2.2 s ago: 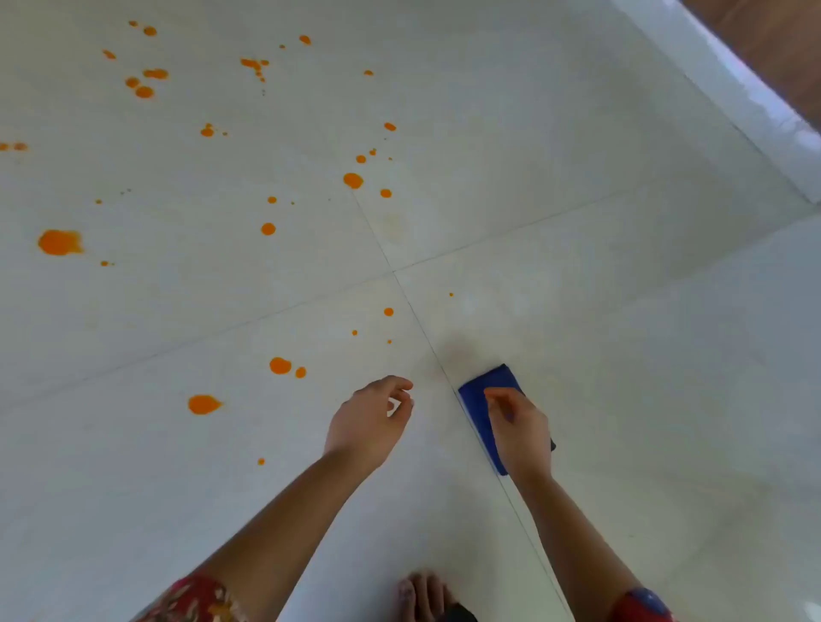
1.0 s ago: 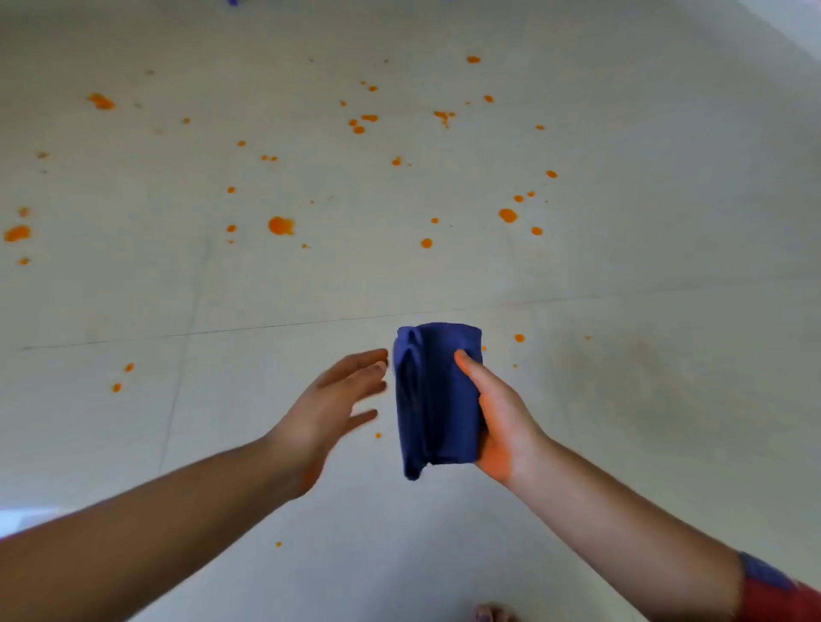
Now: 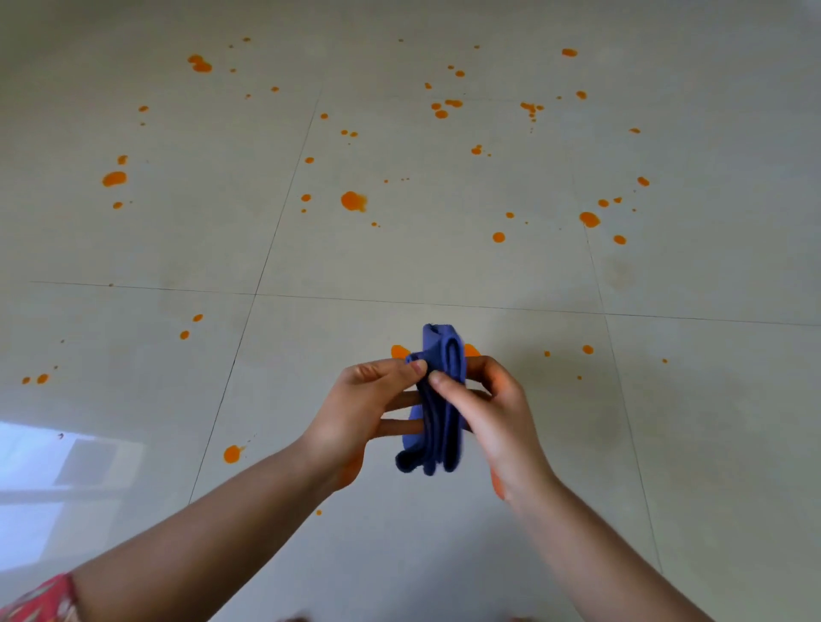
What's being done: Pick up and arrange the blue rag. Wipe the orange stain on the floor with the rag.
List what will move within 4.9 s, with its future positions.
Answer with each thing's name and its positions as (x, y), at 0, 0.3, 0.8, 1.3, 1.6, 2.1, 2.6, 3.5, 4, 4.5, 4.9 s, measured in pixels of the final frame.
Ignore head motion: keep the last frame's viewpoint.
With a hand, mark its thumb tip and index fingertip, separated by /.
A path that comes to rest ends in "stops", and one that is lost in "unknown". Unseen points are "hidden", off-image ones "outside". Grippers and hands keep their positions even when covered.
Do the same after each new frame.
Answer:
blue rag: (436, 400) (447, 384) (361, 435) (300, 487) (374, 427) (323, 540) (331, 464) (281, 455) (252, 492) (289, 516) (261, 495)
left hand: (417, 362)/(436, 377) (363, 351)/(384, 348) (340, 392)/(355, 389) (224, 449)/(243, 445) (183, 481)/(194, 467) (172, 540)/(163, 499) (175, 528)/(159, 488) (175, 528)/(158, 489) (169, 528)/(158, 489) (164, 532)/(157, 491) (153, 521)/(153, 484)
right hand: (427, 375)/(439, 368) (506, 350)/(501, 356) (432, 395)/(434, 374) (324, 500)/(300, 473) (392, 430)/(361, 414) (324, 576)/(330, 517) (309, 478)/(299, 443) (257, 475)/(245, 446) (229, 515)/(208, 488) (273, 555)/(236, 527) (244, 529)/(213, 506)

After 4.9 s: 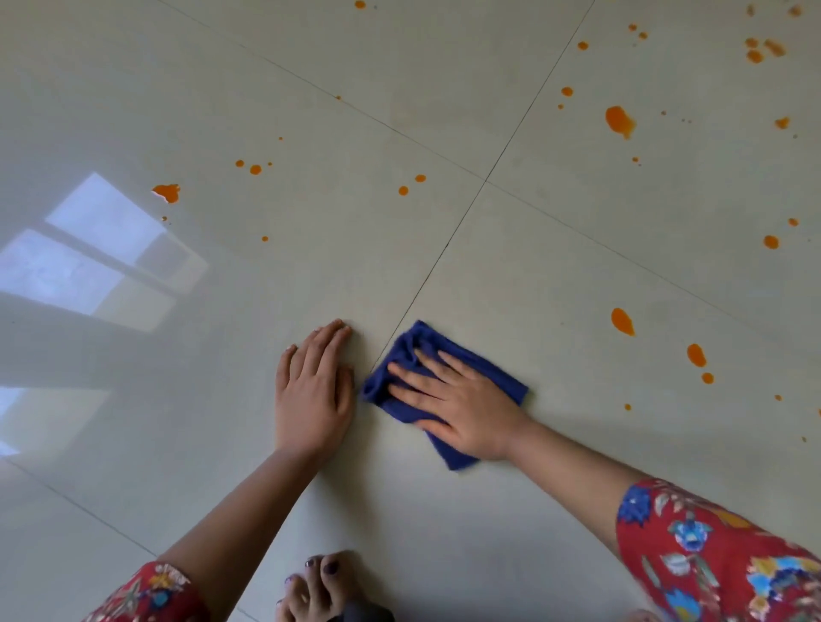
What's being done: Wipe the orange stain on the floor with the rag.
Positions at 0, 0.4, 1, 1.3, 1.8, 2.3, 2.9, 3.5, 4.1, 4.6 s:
blue rag: (444, 394) (430, 308) (478, 228) (408, 241) (417, 224) (349, 224) (268, 266) (185, 213) (262, 190) (302, 155)
left hand: (343, 368)/(345, 332) (317, 296)/(305, 256) (335, 266)/(326, 229) (296, 262)/(286, 223) (159, 263)/(119, 241) (158, 264)/(120, 241) (152, 268)/(123, 244) (148, 272)/(122, 250) (148, 270)/(119, 243) (143, 272)/(115, 241)
right hand: (418, 417)/(392, 380) (396, 318)/(388, 282) (445, 231)/(440, 203) (381, 253)/(366, 224) (385, 235)/(373, 206) (319, 240)/(306, 210) (238, 283)/(225, 248) (155, 226)/(145, 203) (224, 189)/(234, 158) (272, 147)/(283, 116)

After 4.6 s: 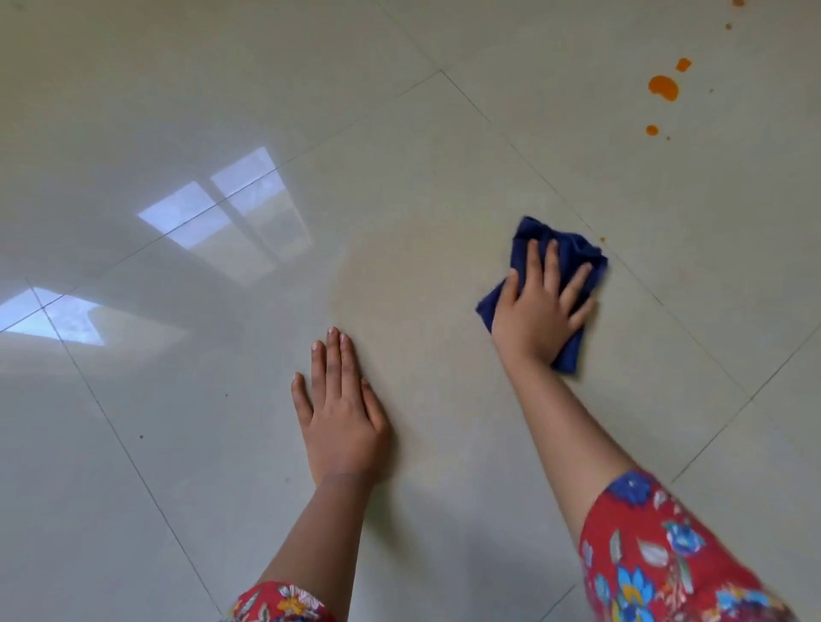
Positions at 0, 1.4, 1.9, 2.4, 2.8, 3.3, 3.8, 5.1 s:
blue rag: (544, 294) (576, 318) (595, 364) (621, 324) (604, 268) (604, 308) (661, 322) (728, 225)
left hand: (357, 385)/(337, 337) (395, 396)/(389, 347) (407, 403)/(404, 356) (511, 360)/(476, 291) (576, 368)/(511, 272) (587, 364)/(513, 273) (588, 368)/(521, 268) (648, 150)/(647, 92)
right hand: (515, 275)/(537, 244) (539, 313)/(547, 275) (552, 359)/(569, 314) (578, 336)/(575, 292) (572, 277)/(569, 240) (576, 319)/(567, 276) (629, 336)/(616, 294) (699, 229)/(684, 197)

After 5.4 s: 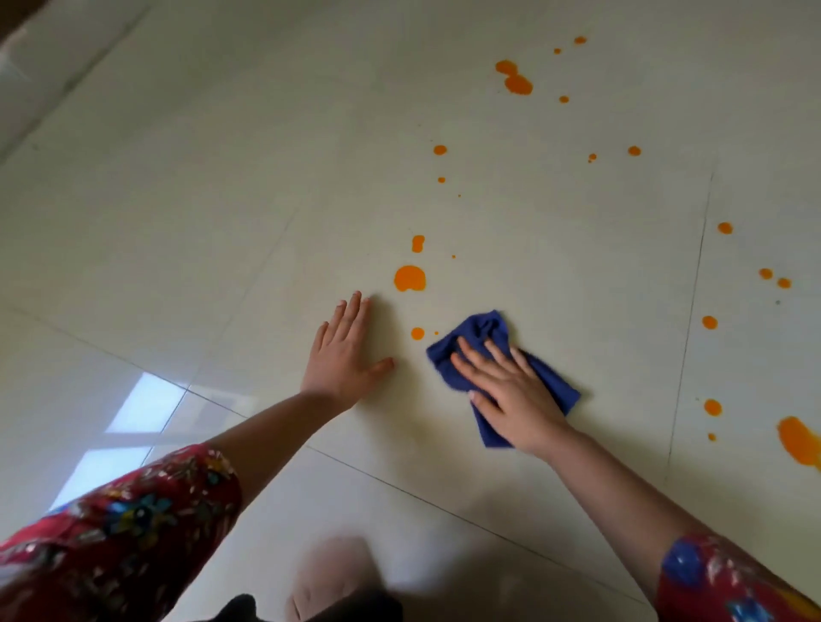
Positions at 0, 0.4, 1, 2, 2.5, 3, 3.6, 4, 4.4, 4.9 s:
blue rag: (500, 378) (483, 343) (446, 396) (429, 320) (433, 317) (476, 323) (480, 283) (422, 258) (391, 261) (488, 331)
left hand: (395, 354)/(363, 295) (362, 338)/(340, 293) (341, 330)/(332, 290) (321, 296)/(310, 260) (317, 297)/(313, 260) (320, 297)/(318, 261) (328, 296)/(320, 260) (327, 298)/(323, 261) (333, 297)/(327, 265) (411, 303)/(419, 265)
right hand: (471, 389)/(454, 353) (440, 351)/(436, 310) (423, 416)/(391, 386) (403, 336)/(379, 307) (406, 330)/(384, 302) (450, 342)/(424, 315) (446, 289)/(438, 254) (388, 259)/(389, 229) (362, 268)/(350, 239) (449, 343)/(442, 300)

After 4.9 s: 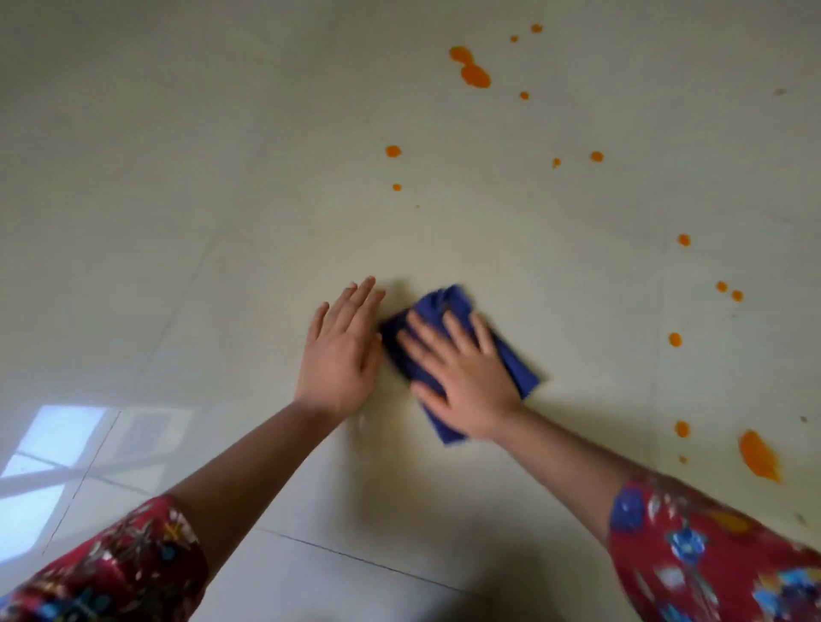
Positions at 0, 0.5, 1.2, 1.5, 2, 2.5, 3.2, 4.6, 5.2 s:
blue rag: (457, 364) (529, 478) outside outside outside outside outside outside outside
left hand: (369, 341)/(376, 293) (436, 401)/(443, 370) (720, 573)/(732, 558) outside/(756, 604) outside/(750, 621) outside outside outside outside
right hand: (414, 380)/(403, 330) (497, 475)/(481, 438) outside outside outside outside outside outside outside

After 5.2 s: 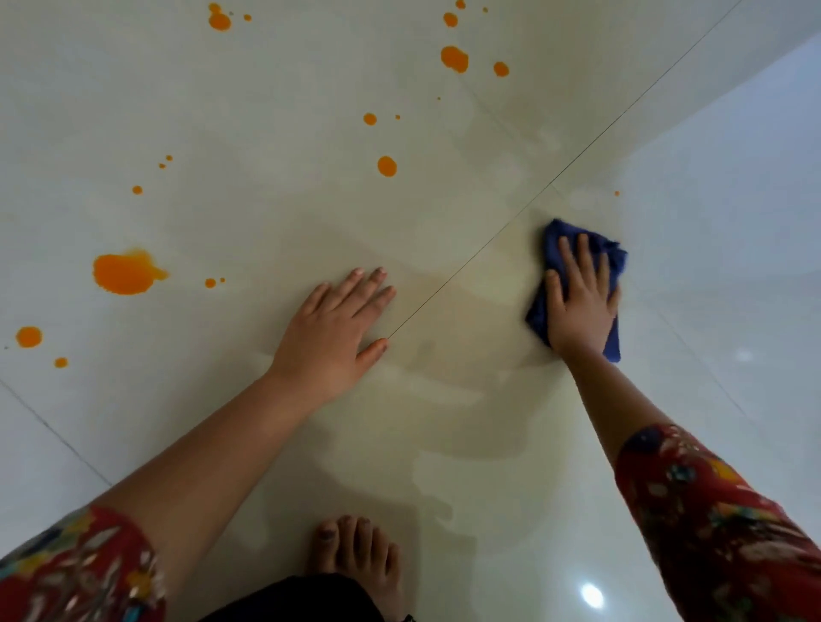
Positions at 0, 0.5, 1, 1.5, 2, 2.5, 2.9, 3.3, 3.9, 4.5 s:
blue rag: (579, 290) (558, 250) (535, 266) (477, 335) (418, 383) (274, 418) (179, 418) (182, 418) (142, 386) (236, 379)
left hand: (383, 341)/(383, 292) (376, 342)/(382, 293) (381, 336)/(392, 280) (351, 353)/(351, 296) (234, 426)/(220, 367) (155, 405)/(150, 371) (125, 344)/(208, 336) (140, 376)/(193, 337) (20, 340)/(81, 303) (124, 355)/(97, 286)
right hand: (549, 275)/(563, 241) (527, 244)/(526, 210) (506, 262)/(502, 227) (443, 337)/(441, 294) (392, 407)/(365, 370) (238, 400)/(211, 374) (162, 390)/(132, 393) (191, 372)/(176, 390) (202, 389)/(166, 366) (282, 318)/(311, 275)

